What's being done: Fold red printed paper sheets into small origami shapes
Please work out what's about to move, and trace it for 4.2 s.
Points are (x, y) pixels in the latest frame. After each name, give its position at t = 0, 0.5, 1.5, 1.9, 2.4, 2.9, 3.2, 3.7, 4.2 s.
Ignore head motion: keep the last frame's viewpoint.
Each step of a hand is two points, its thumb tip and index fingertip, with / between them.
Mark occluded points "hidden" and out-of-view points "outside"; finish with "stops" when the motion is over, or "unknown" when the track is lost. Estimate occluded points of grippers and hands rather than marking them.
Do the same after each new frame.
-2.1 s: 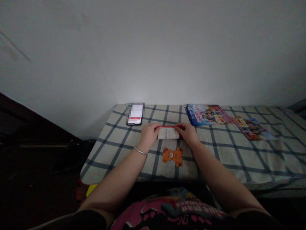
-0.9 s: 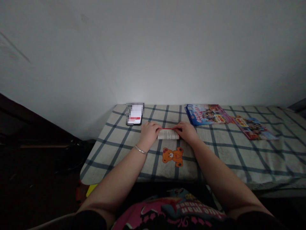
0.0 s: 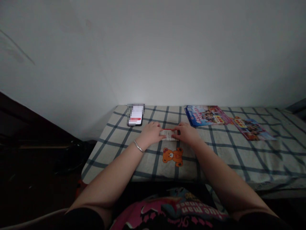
left hand: (165, 137)/(163, 132) (164, 135)/(164, 132) (167, 139)/(164, 132) (167, 138)/(164, 132) (161, 138)/(163, 131) (159, 138)/(162, 130) (159, 139)/(162, 131) (160, 138)/(162, 131) (156, 137)/(161, 131)
right hand: (173, 136)/(173, 131) (171, 137)/(172, 131) (169, 138)/(172, 130) (170, 138)/(172, 130) (174, 139)/(174, 132) (177, 139)/(177, 133) (178, 139)/(178, 133) (179, 137)/(178, 134) (176, 139)/(177, 134)

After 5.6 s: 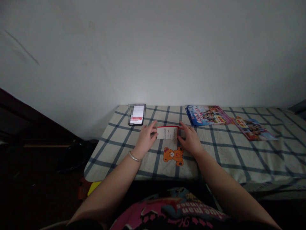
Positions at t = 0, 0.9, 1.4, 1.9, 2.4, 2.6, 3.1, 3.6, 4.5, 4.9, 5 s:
left hand: (156, 133)/(158, 122) (158, 133)/(162, 129) (157, 132)/(160, 130) (158, 133)/(162, 128) (158, 134)/(160, 127) (159, 134)/(160, 128) (159, 134)/(161, 128) (160, 136)/(164, 133) (163, 142)/(169, 142) stops
right hand: (180, 136)/(180, 121) (184, 135)/(178, 134) (182, 136)/(176, 135) (180, 135)/(175, 134) (173, 141)/(168, 138) (171, 144)/(167, 141) (173, 141)/(169, 141) (177, 137)/(173, 137) (174, 132)/(173, 132) (172, 131)/(171, 131) (172, 131)/(171, 131)

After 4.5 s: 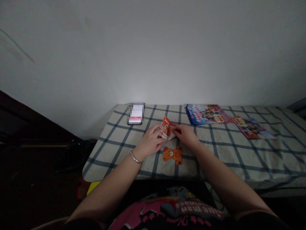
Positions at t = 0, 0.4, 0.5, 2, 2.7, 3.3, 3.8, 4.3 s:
left hand: (162, 142)/(168, 142) (162, 142)/(168, 142) (162, 142)/(168, 142) (163, 140)/(168, 137) (165, 142)/(170, 136) (164, 141)/(169, 137) stops

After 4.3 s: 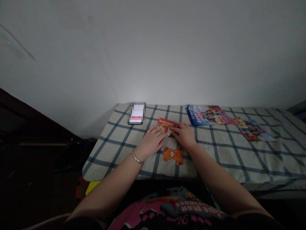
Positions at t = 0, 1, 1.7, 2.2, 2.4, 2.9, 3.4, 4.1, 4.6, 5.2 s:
left hand: (163, 141)/(168, 137) (166, 142)/(171, 135) (167, 143)/(170, 136) (167, 144)/(170, 138) (167, 144)/(168, 139) (166, 144)/(168, 139) (170, 144)/(172, 134) (170, 144)/(171, 136) (167, 141)/(167, 140) (163, 137)/(167, 134)
right hand: (172, 132)/(170, 129) (172, 133)/(170, 129) (174, 136)/(170, 135) (178, 133)/(176, 132) (181, 132)/(179, 131) (180, 131)/(180, 131) (176, 132)/(179, 128) (178, 131)/(179, 128) (181, 128)/(180, 128) (180, 130)/(176, 128)

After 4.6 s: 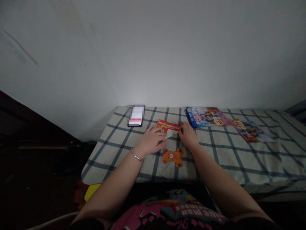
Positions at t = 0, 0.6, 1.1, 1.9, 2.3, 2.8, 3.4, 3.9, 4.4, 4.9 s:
left hand: (166, 143)/(166, 142) (162, 139)/(166, 136) (165, 140)/(166, 135) (164, 137)/(165, 136) (162, 134)/(163, 134) (158, 130)/(156, 130) (159, 130)/(151, 123) (162, 131)/(153, 124) (158, 130)/(155, 122) (166, 140)/(170, 138)
right hand: (181, 130)/(179, 130) (180, 132)/(176, 130) (174, 136)/(172, 135) (172, 136)/(171, 136) (175, 135)/(172, 130) (178, 131)/(176, 131) (177, 131)/(177, 121) (175, 133)/(174, 127) (179, 131)/(180, 122) (178, 133)/(177, 127)

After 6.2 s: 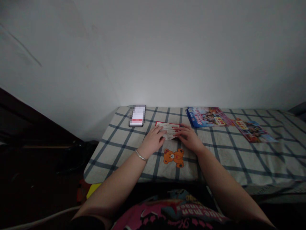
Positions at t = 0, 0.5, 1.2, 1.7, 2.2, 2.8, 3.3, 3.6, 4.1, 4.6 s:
left hand: (164, 138)/(167, 132) (166, 140)/(168, 132) (166, 141)/(169, 136) (166, 143)/(169, 143) (166, 144)/(171, 140) (166, 145)/(171, 141) (166, 143)/(171, 139) (168, 144)/(171, 141) (169, 146)/(173, 140) (169, 142)/(171, 138)
right hand: (178, 136)/(175, 136) (176, 133)/(173, 133) (175, 129)/(174, 129) (174, 129)/(174, 129) (173, 129)/(173, 129) (172, 129)/(173, 129) (172, 129)/(173, 129) (172, 128)/(173, 129) (172, 128)/(173, 128) (171, 126)/(171, 127)

